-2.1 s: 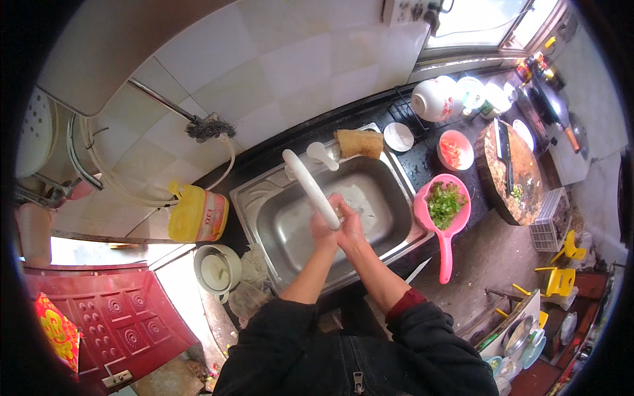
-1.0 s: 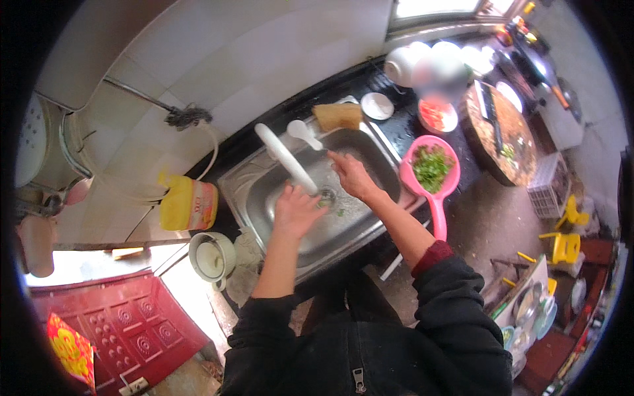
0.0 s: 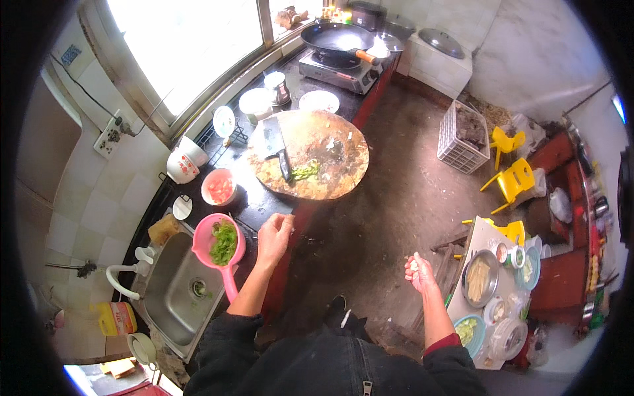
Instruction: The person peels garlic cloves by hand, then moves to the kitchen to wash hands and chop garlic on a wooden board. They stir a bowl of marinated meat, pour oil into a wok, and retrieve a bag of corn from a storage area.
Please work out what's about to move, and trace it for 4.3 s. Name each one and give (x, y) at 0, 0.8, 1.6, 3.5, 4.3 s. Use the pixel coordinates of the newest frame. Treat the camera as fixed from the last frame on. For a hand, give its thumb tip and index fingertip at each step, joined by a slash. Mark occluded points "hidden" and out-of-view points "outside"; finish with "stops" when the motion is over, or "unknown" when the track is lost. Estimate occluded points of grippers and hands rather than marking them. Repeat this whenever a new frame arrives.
steel cleaver with black handle: (276, 144) (269, 142) (257, 178) (308, 167) (216, 280)
round wooden chopping board: (309, 154) (309, 154) (306, 160) (294, 168) (291, 168)
left hand: (287, 215)/(287, 223) (281, 180)/(271, 184) (298, 212)/(291, 218) (341, 192)/(336, 202) (268, 283)/(268, 292)
right hand: (416, 251)/(409, 259) (360, 126)/(358, 133) (350, 144)/(357, 149) (309, 139)/(302, 136) (302, 190)/(284, 175)

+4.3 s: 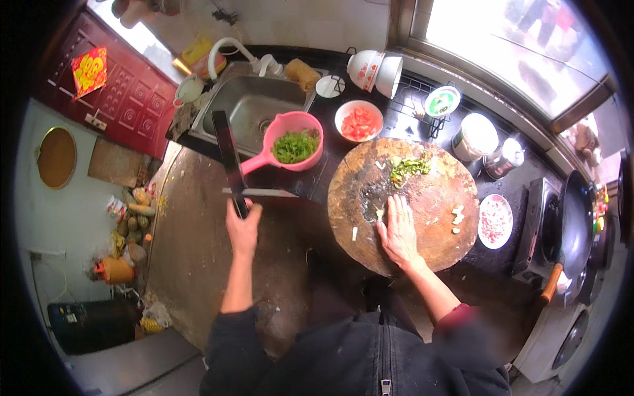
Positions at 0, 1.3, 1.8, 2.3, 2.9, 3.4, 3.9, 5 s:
steel cleaver with black handle: (229, 158) (139, 167) (143, 169) (142, 172) (162, 167) (235, 161) (299, 177) (161, 176)
pink plastic scoop with greens: (293, 142) (166, 151) (169, 151) (169, 152) (192, 149) (288, 154) (358, 180) (209, 148)
left hand: (257, 205)/(248, 208) (152, 200)/(146, 190) (159, 204)/(154, 193) (158, 209)/(154, 197) (174, 205)/(168, 193) (245, 221)/(236, 209) (299, 239)/(292, 229) (183, 231)/(173, 224)
right hand: (378, 223)/(394, 198) (352, 201)/(369, 182) (288, 169)/(294, 146) (261, 175)/(272, 146) (345, 168)/(349, 159) (442, 167)/(443, 162) (437, 153)/(438, 152) (318, 189)/(326, 164)

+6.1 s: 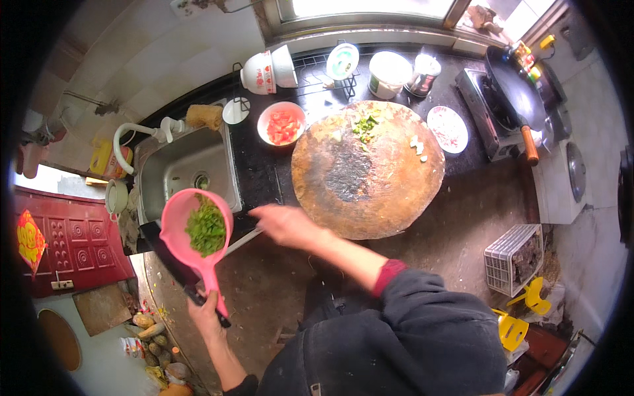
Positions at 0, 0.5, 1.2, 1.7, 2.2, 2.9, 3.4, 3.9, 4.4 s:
steel cleaver with black handle: (171, 262) (227, 215) (191, 266) (277, 193) (239, 202) (148, 276) (155, 254) (166, 246) (294, 173)
pink plastic scoop with greens: (197, 227) (247, 176) stops
left hand: (214, 291)/(203, 289) (258, 231)/(253, 233) (235, 279)/(226, 284) (306, 243)/(294, 248) (278, 251)/(268, 255) (176, 294)/(171, 299) (178, 277)/(174, 282) (187, 275)/(182, 280) (279, 231)/(271, 229)
right hand: (261, 224)/(258, 217) (336, 136)/(336, 136) (267, 144)/(247, 135) (416, 141)/(383, 149) (409, 136)/(378, 135) (190, 152)/(191, 165) (162, 169)/(162, 170) (194, 166)/(179, 151) (422, 159)/(418, 139)

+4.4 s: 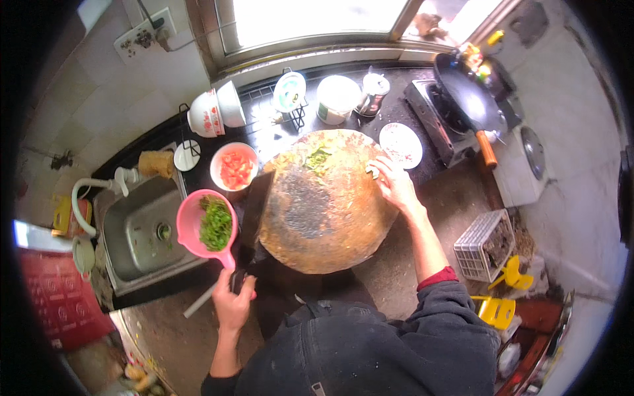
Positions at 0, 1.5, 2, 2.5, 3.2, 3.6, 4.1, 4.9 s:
steel cleaver with black handle: (255, 220) (372, 198) (370, 185) (373, 186) (376, 183) (375, 183) (376, 181) (371, 176)
peeled garlic cloves: (373, 170) (373, 187) (368, 189) (369, 186) (368, 187) (369, 186) (368, 184) (364, 183)
left hand: (251, 279)/(243, 278) (371, 228)/(363, 224) (368, 218)/(359, 218) (369, 222)/(361, 223) (371, 218)/(362, 218) (372, 219)/(364, 220) (369, 215)/(362, 214) (364, 213)/(355, 213)
right hand: (379, 182)/(373, 163) (376, 191)/(377, 180) (378, 190)/(379, 186) (377, 189)/(377, 184) (377, 191)/(379, 185) (380, 187)/(382, 184) (381, 186)/(381, 182) (375, 183)/(375, 176)

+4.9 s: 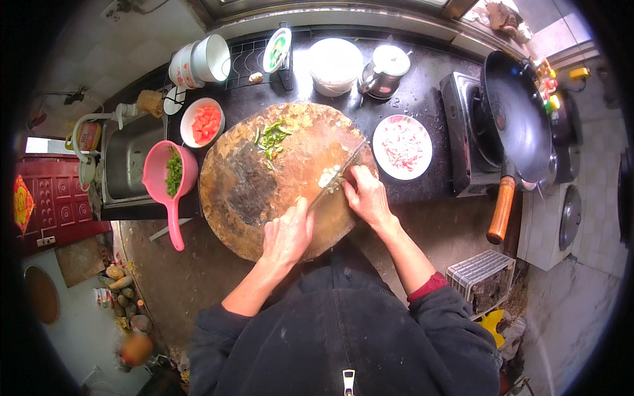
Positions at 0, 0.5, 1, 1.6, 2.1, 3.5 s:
steel cleaver with black handle: (339, 173) (339, 178) (340, 182) (321, 174) (327, 175) (305, 175)
left hand: (310, 214)/(301, 209) (311, 218)/(302, 214) (313, 218)/(303, 212) (298, 216)/(289, 214) (303, 217)/(293, 215) (308, 209)/(305, 215)
right hand: (347, 181)/(350, 174) (348, 182)/(350, 179) (351, 182)/(353, 180) (360, 177)/(357, 172) (349, 179)/(349, 171) (322, 193)/(317, 189)

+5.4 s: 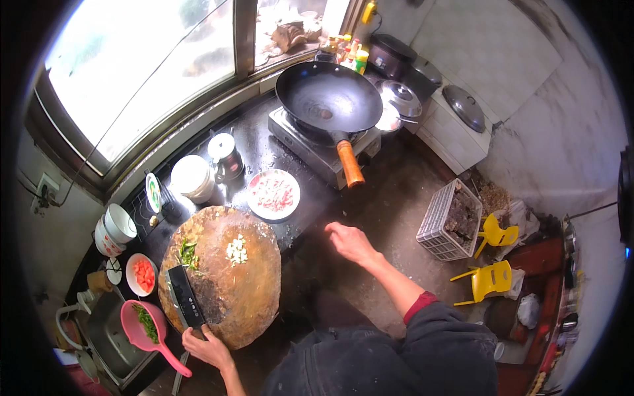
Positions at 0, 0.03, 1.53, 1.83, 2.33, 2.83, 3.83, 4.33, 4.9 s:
black wok with wooden handle: (329, 98) (329, 98) (329, 98) (329, 98) (329, 98) (338, 94) (448, 110) (352, 94) (333, 98)
left hand: (204, 328)/(195, 331) (200, 327)/(194, 332) (320, 273)/(332, 259) (328, 318)/(338, 303) (332, 241)/(338, 236) (357, 168)/(348, 167) (426, 192)/(416, 174) (415, 180)/(406, 177) (406, 160)/(398, 160)
right hand: (327, 234)/(325, 232) (334, 230)/(334, 229) (363, 165)/(365, 165) (362, 159)/(365, 158) (359, 168)/(364, 170) (333, 149)/(323, 160) (429, 173)/(425, 167) (384, 169)/(377, 175) (371, 165)/(364, 168)

